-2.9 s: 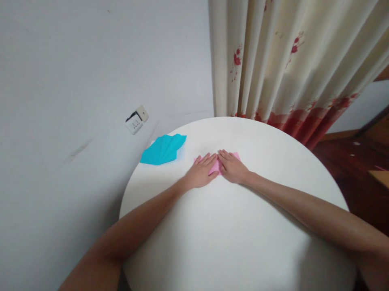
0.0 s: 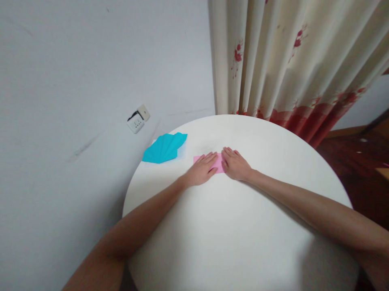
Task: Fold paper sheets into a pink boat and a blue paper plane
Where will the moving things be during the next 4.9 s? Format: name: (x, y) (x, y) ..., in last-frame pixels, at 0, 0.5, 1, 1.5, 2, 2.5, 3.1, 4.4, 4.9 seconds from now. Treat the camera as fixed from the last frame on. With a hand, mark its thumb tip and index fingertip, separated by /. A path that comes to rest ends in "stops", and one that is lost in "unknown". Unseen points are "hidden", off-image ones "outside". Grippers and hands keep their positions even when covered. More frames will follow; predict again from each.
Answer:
left hand: (217, 168)/(219, 156) (217, 168)/(219, 156) (218, 167)/(218, 155) (217, 168)/(219, 155) (217, 168)/(216, 154) (217, 168)/(215, 155) (217, 168)/(218, 155) (215, 170)/(216, 155) (209, 160)/(211, 151)

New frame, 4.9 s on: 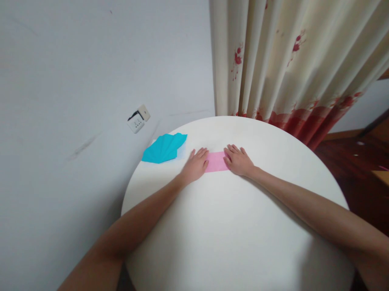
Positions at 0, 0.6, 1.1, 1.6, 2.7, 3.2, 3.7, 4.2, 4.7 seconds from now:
left hand: (208, 160)/(211, 152) (215, 167)/(218, 157) (214, 165)/(216, 155) (214, 165)/(218, 156) (212, 163)/(216, 155) (212, 164)/(215, 154) (211, 164)/(211, 153) (215, 171)/(218, 157) (217, 174)/(223, 162)
right hand: (225, 157)/(225, 150) (234, 149)/(233, 145) (229, 147)/(224, 147) (223, 157)/(218, 155) (221, 161)/(216, 158) (218, 164)/(211, 156) (217, 165)/(212, 156) (217, 162)/(216, 153) (223, 159)/(221, 151)

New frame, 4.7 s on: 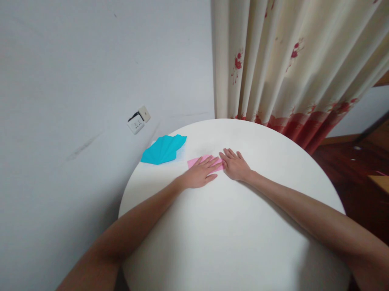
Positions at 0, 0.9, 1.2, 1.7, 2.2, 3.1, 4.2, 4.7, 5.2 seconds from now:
pink paper sheet: (209, 164) (209, 164) (208, 164) (210, 165) (212, 174) stops
left hand: (216, 176)/(222, 165) (217, 172)/(218, 158) (216, 170)/(216, 157) (217, 173)/(215, 160) (218, 171)/(219, 160) (218, 171)/(219, 159) stops
right hand: (223, 161)/(220, 153) (222, 161)/(219, 154) (218, 166)/(213, 156) (217, 166)/(217, 155) (220, 164)/(216, 155) (224, 159)/(227, 147) (218, 166)/(216, 156) (224, 158)/(229, 149) (217, 165)/(216, 156)

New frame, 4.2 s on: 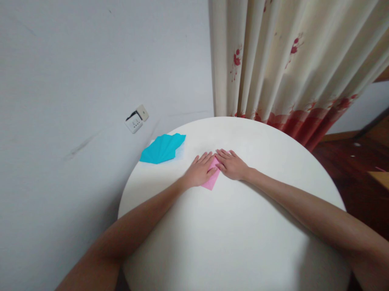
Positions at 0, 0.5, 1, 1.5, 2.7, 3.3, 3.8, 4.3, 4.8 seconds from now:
right hand: (217, 164)/(215, 154) (224, 156)/(228, 147) (217, 163)/(215, 154) (215, 165)/(214, 154) unknown

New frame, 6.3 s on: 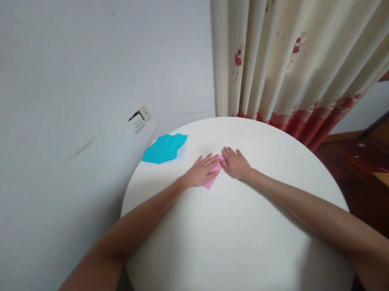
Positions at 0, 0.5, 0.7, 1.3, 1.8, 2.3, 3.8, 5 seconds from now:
pink paper sheet: (212, 171) (212, 171) (212, 171) (213, 170) (212, 172) (212, 167) (216, 167) (213, 151)
right hand: (221, 161)/(222, 151) (229, 155)/(225, 144) (221, 161)/(217, 153) (231, 154)/(230, 145) (221, 162)/(217, 155) (224, 160)/(227, 162) (220, 167)/(224, 164) (225, 149)/(227, 151)

